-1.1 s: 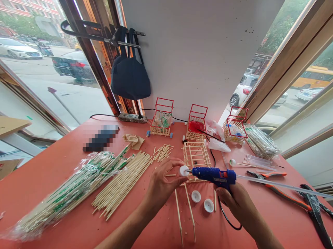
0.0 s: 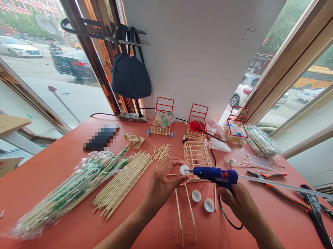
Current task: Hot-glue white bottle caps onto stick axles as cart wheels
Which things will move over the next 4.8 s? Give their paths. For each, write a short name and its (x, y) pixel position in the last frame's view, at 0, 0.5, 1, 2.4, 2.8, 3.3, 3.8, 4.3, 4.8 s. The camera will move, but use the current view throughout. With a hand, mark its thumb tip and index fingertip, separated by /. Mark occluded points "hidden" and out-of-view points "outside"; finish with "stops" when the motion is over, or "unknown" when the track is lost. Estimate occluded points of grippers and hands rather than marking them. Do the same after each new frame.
white bottle cap: (185, 170) (185, 171) (184, 170) (184, 168) (183, 167) (184, 167) (195, 179) (201, 174) (200, 170)
blue hot glue gun: (217, 176) (217, 176) (217, 176) (222, 169) (225, 165) stops
left hand: (188, 173)/(185, 166) (189, 174)/(185, 167) (188, 174)/(185, 166) (187, 172)/(184, 164) (189, 171)/(184, 164) (186, 171)/(185, 161) (199, 184)/(195, 170) (206, 179)/(203, 167) (203, 176)/(202, 166)
right hand: (217, 183)/(224, 197) (216, 183)/(223, 198) (217, 183)/(223, 197) (223, 179)/(221, 193) (223, 180)/(218, 185) (220, 177)/(215, 178) (217, 176)/(215, 177) (215, 178)/(209, 173) (216, 176)/(209, 171)

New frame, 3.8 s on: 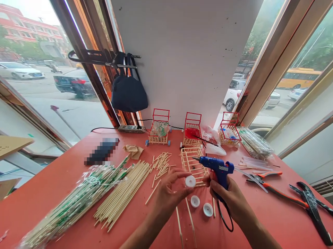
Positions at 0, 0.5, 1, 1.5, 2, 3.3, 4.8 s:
white bottle cap: (190, 182) (194, 177) (195, 174) (183, 168) (178, 165) (179, 171) (181, 173)
blue hot glue gun: (218, 167) (218, 167) (217, 166) (220, 166) (217, 166) (212, 179) (207, 180)
left hand: (194, 187)/(190, 174) (199, 181)/(197, 170) (197, 179)/(196, 170) (184, 172)/(183, 165) (180, 168)/(178, 161) (175, 169)/(181, 172) (179, 171)/(184, 175)
right hand: (209, 177)/(209, 179) (208, 180)/(204, 176) (208, 178)/(203, 174) (210, 177)/(211, 179) (213, 177)/(211, 182) (204, 190)/(206, 196) (204, 191)/(206, 198)

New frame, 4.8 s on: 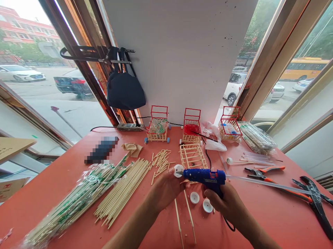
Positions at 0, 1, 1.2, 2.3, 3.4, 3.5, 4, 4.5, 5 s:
blue hot glue gun: (207, 177) (208, 177) (207, 177) (208, 177) (210, 175) (211, 175) stops
left hand: (176, 168)/(182, 172) (176, 168)/(183, 173) (176, 168)/(183, 173) (176, 168)/(182, 172) (176, 168)/(183, 172) (176, 168)/(183, 172) (177, 172)/(183, 174) (175, 173)/(181, 165) (176, 177)/(181, 166)
right hand: (203, 188)/(205, 196) (206, 188)/(207, 195) (206, 188)/(206, 195) (206, 188)/(208, 196) (208, 186)/(210, 194) (208, 186)/(210, 194) (209, 186)/(211, 194) (208, 188)/(210, 196) (207, 187)/(212, 197)

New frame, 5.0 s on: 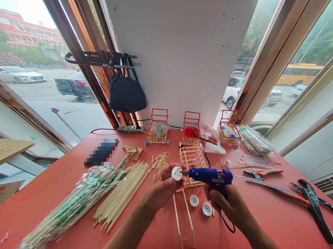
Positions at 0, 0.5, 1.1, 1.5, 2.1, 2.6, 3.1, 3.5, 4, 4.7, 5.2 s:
left hand: (176, 179)/(181, 169) (175, 174)/(177, 168) (179, 173)/(181, 166) (178, 174)/(179, 168) (182, 173)/(177, 169) stops
right hand: (206, 189)/(211, 200) (208, 186)/(208, 193) (206, 183)/(209, 194) (203, 186)/(210, 197) (204, 184)/(212, 195) (206, 185)/(211, 196) (205, 187)/(209, 195) (205, 185)/(210, 195) (205, 186)/(208, 194) (205, 186)/(210, 196) (206, 186)/(211, 196)

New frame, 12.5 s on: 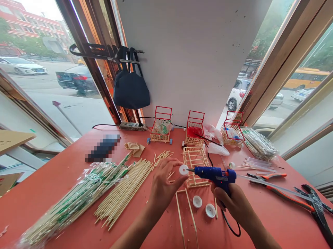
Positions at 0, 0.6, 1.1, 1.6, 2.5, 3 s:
white bottle cap: (184, 169) (173, 163) (170, 162) (175, 165) (173, 164) (176, 165)
blue hot glue gun: (217, 175) (228, 169) (219, 184) (211, 184) (286, 170) (280, 180)
left hand: (187, 172)/(183, 167) (170, 165)/(174, 160) (165, 160)/(173, 161) (171, 164)/(179, 166) (171, 166)/(173, 161) (173, 168)/(174, 163)
right hand: (211, 185)/(217, 197) (221, 180)/(220, 189) (210, 192)/(212, 198) (205, 194)/(205, 196) (279, 169)/(276, 174) (281, 179)/(274, 180)

